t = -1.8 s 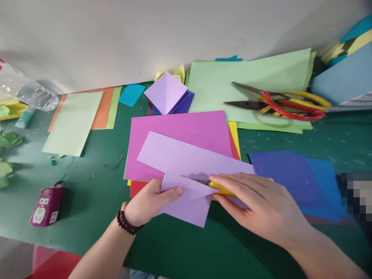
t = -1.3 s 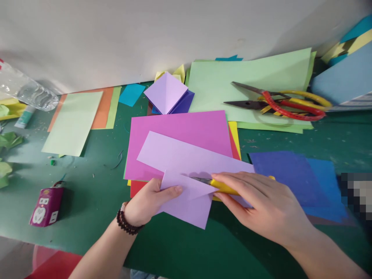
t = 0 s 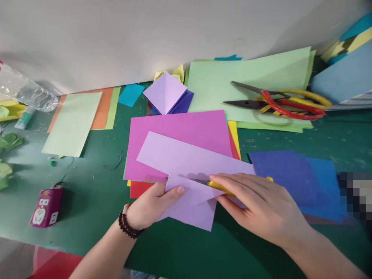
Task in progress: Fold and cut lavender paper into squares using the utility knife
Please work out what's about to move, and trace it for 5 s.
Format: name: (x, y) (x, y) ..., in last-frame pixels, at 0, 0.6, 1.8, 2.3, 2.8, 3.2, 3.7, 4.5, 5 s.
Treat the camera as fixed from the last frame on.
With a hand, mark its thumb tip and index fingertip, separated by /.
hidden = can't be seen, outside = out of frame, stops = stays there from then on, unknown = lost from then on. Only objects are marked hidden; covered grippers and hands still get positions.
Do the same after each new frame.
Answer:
yellow utility knife: (220, 187) (217, 189) (216, 189) (216, 185) (217, 184) (219, 186) (220, 185) (235, 165) (266, 161)
lavender paper square with diagonal crease: (186, 194) (187, 196) (189, 198) (191, 197) (192, 197) (191, 198) (191, 199) (193, 201) (196, 210)
small lavender paper rectangle: (199, 216) (199, 219) (202, 223) (202, 216) (205, 221) (205, 222) (205, 225) (208, 220) (210, 196)
left hand: (186, 187)/(172, 203) (185, 190)/(188, 206) (186, 190)/(185, 201) (188, 184)/(184, 206) (186, 185)/(176, 206) (184, 184)/(171, 205) (185, 185)/(175, 206) (188, 189)/(173, 208) (197, 196)/(199, 202)
right hand: (222, 188)/(212, 178) (222, 191)/(210, 181) (222, 192)/(210, 179) (224, 190)/(211, 179) (228, 188)/(211, 177) (227, 189)/(213, 177) (233, 187)/(214, 176) (236, 170)/(232, 157) (223, 182)/(218, 182)

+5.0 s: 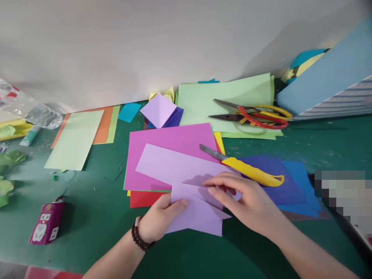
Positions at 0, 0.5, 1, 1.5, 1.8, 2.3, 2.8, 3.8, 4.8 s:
lavender paper square with diagonal crease: (191, 212) (186, 212) (181, 206) (179, 198) (183, 203) (189, 200) (199, 194) (196, 198) (191, 194)
small lavender paper rectangle: (203, 200) (201, 187) (279, 150) (281, 177) stops
left hand: (190, 199)/(194, 206) (185, 201)/(180, 173) (173, 185)/(168, 173) (167, 179)/(163, 171) (169, 183)/(166, 175) (175, 188)/(176, 188) (190, 206)/(194, 206) (179, 193)/(177, 171) (173, 191)/(174, 176)
right hand: (212, 186)/(209, 187) (225, 176)/(222, 183) (313, 146)/(306, 134) (316, 164)/(311, 161) (222, 185)/(222, 170) (204, 193)/(206, 198) (209, 181)/(210, 182) (213, 184)/(210, 165) (215, 197)/(209, 196)

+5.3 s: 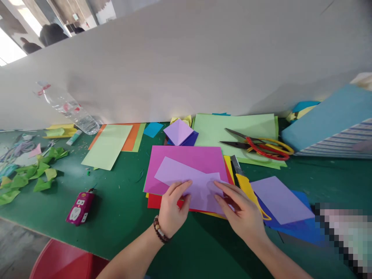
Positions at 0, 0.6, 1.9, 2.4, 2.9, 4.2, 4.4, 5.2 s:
lavender paper square with diagonal crease: (202, 191) (182, 155) (182, 133) stops
long lavender paper strip: (185, 175) (185, 175) (193, 184) (186, 206) (183, 234) (173, 229) (172, 228) (172, 225)
left hand: (187, 195)/(193, 183) (169, 160)/(174, 149) (191, 203)/(200, 173) (183, 223)/(191, 179) (187, 262)/(188, 223) (206, 267)/(216, 258) (205, 266)/(217, 257) (198, 255)/(211, 247)
right hand: (218, 196)/(213, 183) (219, 194)/(215, 182) (211, 206)/(206, 179) (254, 225)/(234, 202) (244, 266)/(229, 262) (234, 263)/(225, 241) (233, 267)/(222, 247) (231, 265)/(215, 242)

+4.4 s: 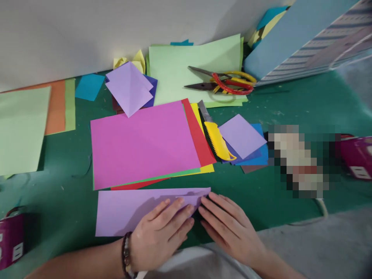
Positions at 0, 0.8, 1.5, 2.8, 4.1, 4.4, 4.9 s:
left hand: (184, 235)/(193, 222) (176, 229)/(187, 213) (176, 226)/(188, 213) (178, 224)/(188, 212) (181, 228)/(189, 209) stops
right hand: (207, 220)/(197, 209) (205, 218)/(189, 206) (206, 219)/(190, 208) (202, 217)/(188, 205) (209, 209)/(194, 197) (213, 208)/(197, 197) (216, 207)/(203, 196)

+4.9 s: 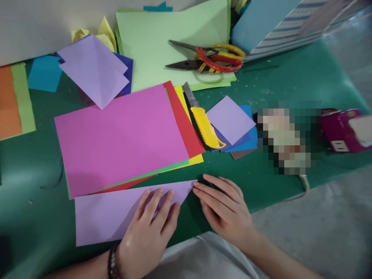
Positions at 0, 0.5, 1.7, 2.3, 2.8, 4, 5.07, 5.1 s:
left hand: (171, 227)/(178, 206) (171, 226)/(178, 205) (171, 226)/(178, 205) (171, 226)/(178, 205) (170, 226)/(179, 205) (168, 225)/(176, 199) (161, 220)/(173, 201) (162, 220)/(174, 201)
right hand: (206, 200)/(192, 192) (207, 199)/(193, 189) (210, 194)/(199, 186) (199, 179)/(198, 181) (199, 184)/(197, 185) (189, 201)/(182, 200) (172, 236)/(166, 230) (171, 238)/(165, 232)

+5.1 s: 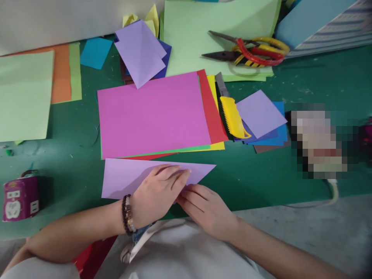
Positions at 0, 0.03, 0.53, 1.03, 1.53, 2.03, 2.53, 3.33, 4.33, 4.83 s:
left hand: (177, 186)/(190, 174) (177, 186)/(190, 174) (181, 193)/(192, 184) (179, 194)/(191, 183) (178, 194)/(191, 184) (178, 193)/(191, 184) (182, 195)/(191, 176) (182, 196)/(191, 178) (176, 188)/(192, 177) (182, 193)/(192, 182)
right hand: (184, 203)/(177, 199) (183, 204)/(176, 200) (224, 169)/(220, 168) (211, 168)/(210, 175) (221, 161)/(223, 172) (220, 160)/(223, 169) (208, 172)/(206, 177) (218, 166)/(216, 168) (186, 197)/(184, 201) (206, 183)/(204, 178)

